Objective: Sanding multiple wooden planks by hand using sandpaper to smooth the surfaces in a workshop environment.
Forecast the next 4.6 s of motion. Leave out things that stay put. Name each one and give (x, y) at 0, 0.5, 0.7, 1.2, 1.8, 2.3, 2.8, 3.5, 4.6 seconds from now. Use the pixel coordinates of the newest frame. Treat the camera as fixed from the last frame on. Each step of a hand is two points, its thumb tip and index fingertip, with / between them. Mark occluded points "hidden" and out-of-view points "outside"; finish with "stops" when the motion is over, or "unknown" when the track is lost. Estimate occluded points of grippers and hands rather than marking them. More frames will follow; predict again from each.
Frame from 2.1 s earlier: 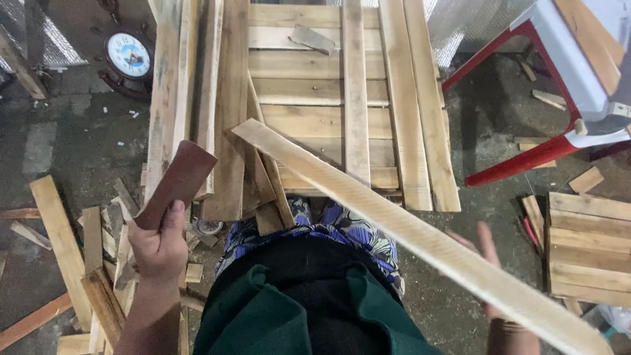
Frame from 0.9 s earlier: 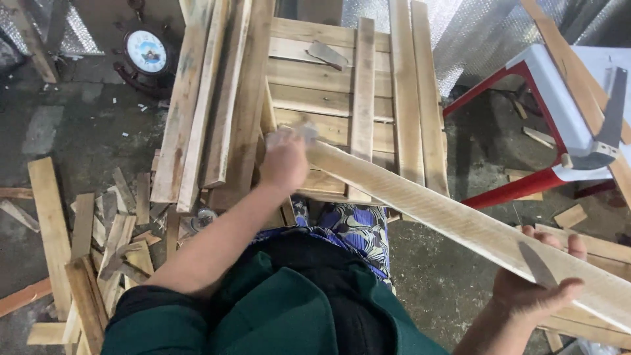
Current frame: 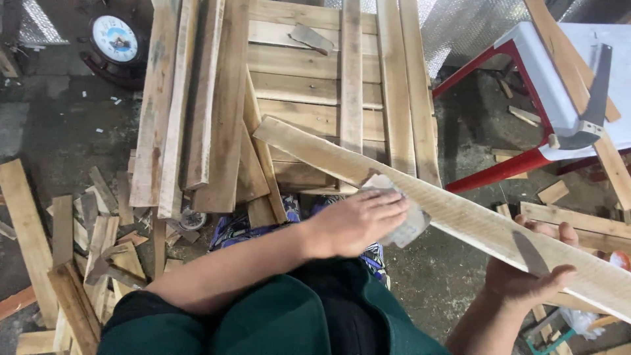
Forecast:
long pale wooden plank: (449, 212) (452, 215) (447, 213) (446, 214) (444, 215) (417, 204) (422, 198) (451, 212) (444, 212)
sandpaper sheet with printed grey back: (396, 210) (400, 207) (369, 183) (419, 218) (348, 171) (280, 146) (328, 169) (318, 144) (378, 186)
left hand: (382, 223)/(406, 211) (396, 221)/(408, 212) (361, 193)/(382, 181) (404, 232)/(427, 217) (352, 179)/(360, 162) (278, 169)/(279, 141) (320, 175)/(330, 164) (314, 158)/(326, 143) (374, 201)/(388, 188)
right hand: (574, 267)/(570, 226) (568, 266)/(564, 225) (571, 266)/(565, 226) (562, 268)/(555, 224) (562, 267)/(557, 226) (567, 270)/(556, 228) (564, 266)/(559, 224) (574, 265)/(566, 226) (568, 263)/(560, 221)

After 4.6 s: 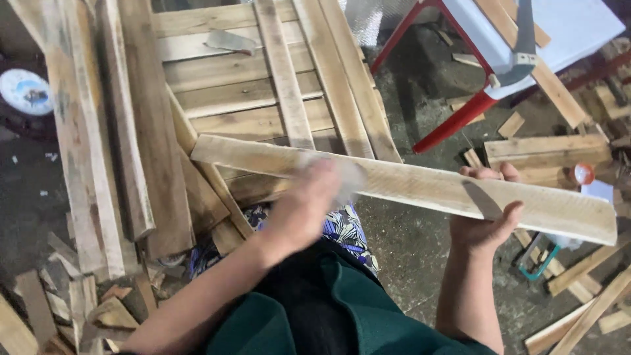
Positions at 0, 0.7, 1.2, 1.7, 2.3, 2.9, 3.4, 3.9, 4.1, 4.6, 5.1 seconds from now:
long pale wooden plank: (404, 184) (400, 184) (392, 177) (395, 178) stops
sandpaper sheet with printed grey back: (330, 176) (233, 159) (152, 142) (155, 158) (153, 170) stops
left hand: (331, 191)/(343, 175) (237, 180)/(234, 154) (157, 167)/(161, 135) (217, 198)/(191, 155) (271, 140)/(276, 138) (281, 144)/(281, 145) (279, 139)/(279, 144) (283, 124)/(274, 137) (277, 146)/(277, 148) (278, 140)/(277, 148) (236, 143)/(231, 141)
right hand: (522, 207)/(510, 168) (507, 207)/(515, 166) (491, 194)/(496, 162) (493, 193)/(496, 161) (493, 204)/(505, 164) (491, 203)/(502, 162) (489, 204)/(501, 164) (489, 204)/(499, 162) (486, 205)/(498, 163) stops

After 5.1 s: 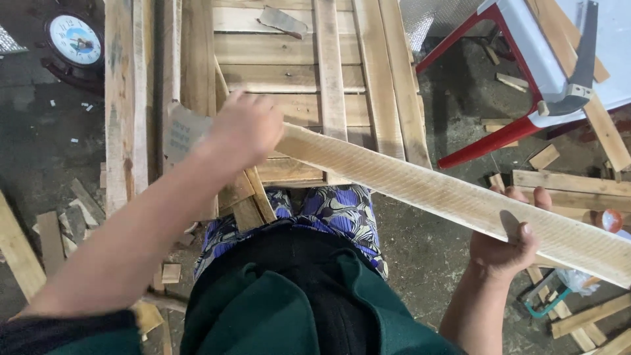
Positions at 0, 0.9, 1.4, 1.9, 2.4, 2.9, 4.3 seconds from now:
long pale wooden plank: (429, 190) (431, 187) (427, 186) (435, 188) (429, 194) (453, 95) (376, 142)
sandpaper sheet with printed grey back: (192, 135) (257, 120) (331, 157) (280, 137) (300, 138) (291, 128) (308, 152)
left hand: (278, 123)/(273, 121) (256, 126)/(254, 103) (323, 171)/(338, 161) (282, 154)/(284, 132) (289, 155)/(306, 130) (280, 158)/(291, 121) (294, 170)/(309, 145)
right hand: (524, 228)/(543, 191) (524, 224)/(541, 185) (524, 221)/(537, 185) (497, 217)/(529, 175) (374, 200)/(398, 153) (345, 119)/(341, 105) (419, 150)/(424, 132)

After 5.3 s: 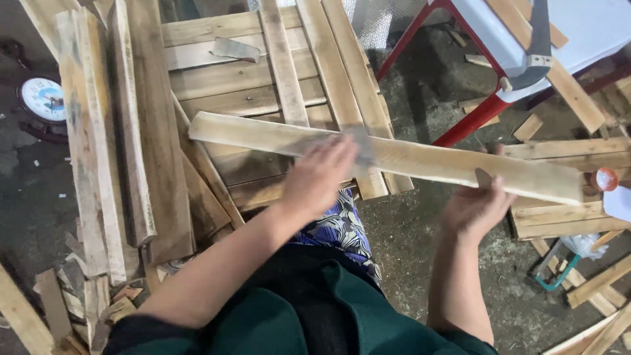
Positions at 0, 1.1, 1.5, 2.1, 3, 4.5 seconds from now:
long pale wooden plank: (386, 156) (408, 183) (412, 181) (417, 185) (379, 84) (373, 192)
sandpaper sheet with printed grey back: (342, 148) (294, 172) (264, 162) (244, 156) (238, 188) (244, 138)
left hand: (335, 167)/(357, 143) (296, 183)/(301, 170) (274, 173)/(263, 156) (259, 166)/(251, 155) (232, 209)/(249, 181) (254, 155)/(247, 133)
right hand: (498, 173)/(521, 161) (560, 213)/(600, 176) (556, 207)/(605, 179) (564, 211)/(605, 185) (286, 128)/(303, 87) (461, 250)/(458, 202)

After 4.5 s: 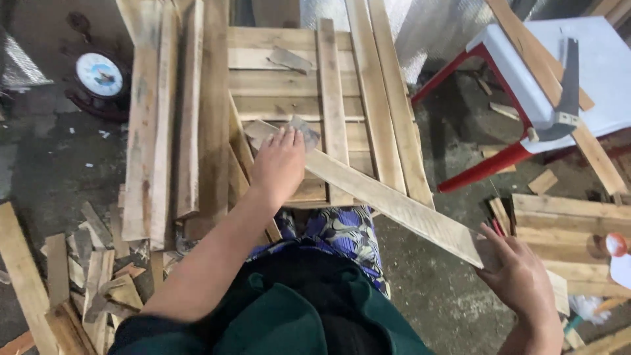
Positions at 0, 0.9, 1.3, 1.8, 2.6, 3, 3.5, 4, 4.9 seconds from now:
long pale wooden plank: (399, 207) (391, 204) (388, 200) (389, 202) (380, 196) (381, 195) (386, 202) (392, 212) (397, 233)
sandpaper sheet with printed grey back: (293, 136) (285, 170) (250, 177) (238, 183) stops
left hand: (299, 153)/(296, 131) (300, 186)/(302, 179) (264, 199)/(265, 178) (299, 173)/(301, 174) (295, 166)/(298, 168) (295, 165)/(296, 168) (294, 171)/(294, 174) (293, 177)/(290, 186) (277, 220)/(269, 222)
right hand: (481, 276)/(484, 228) (472, 266)/(482, 222) (470, 265)/(480, 222) (469, 268)/(480, 223) (458, 264)/(471, 219) (460, 262)/(473, 217) (469, 267)/(479, 222) (481, 278)/(493, 230) (503, 306)/(504, 246)

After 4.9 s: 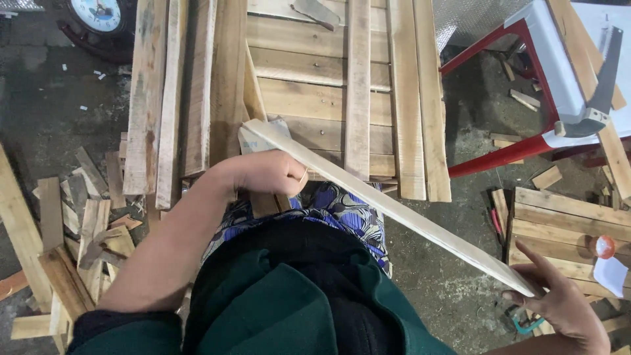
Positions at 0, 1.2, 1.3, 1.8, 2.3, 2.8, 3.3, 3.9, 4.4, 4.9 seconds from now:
long pale wooden plank: (406, 216) (423, 155) (425, 151) (418, 168) (411, 173) (403, 188) (401, 202) (436, 152) (428, 158) (417, 159)
left hand: (290, 189)/(282, 190) (292, 179)/(292, 175) (313, 152)/(318, 141) (327, 116)/(332, 117) (319, 123)/(321, 125) (300, 149)/(311, 143) (262, 180)/(262, 182) (186, 233)/(218, 218) (347, 122)/(348, 123) (344, 118)/(346, 121)
right hand: (506, 302)/(517, 243) (520, 290)/(542, 232) (518, 287)/(541, 235) (518, 293)/(545, 237) (515, 293)/(538, 235) (513, 293)/(534, 237) (521, 306)/(541, 243) (530, 291)/(557, 242) (525, 293)/(551, 240) (525, 293)/(554, 239)

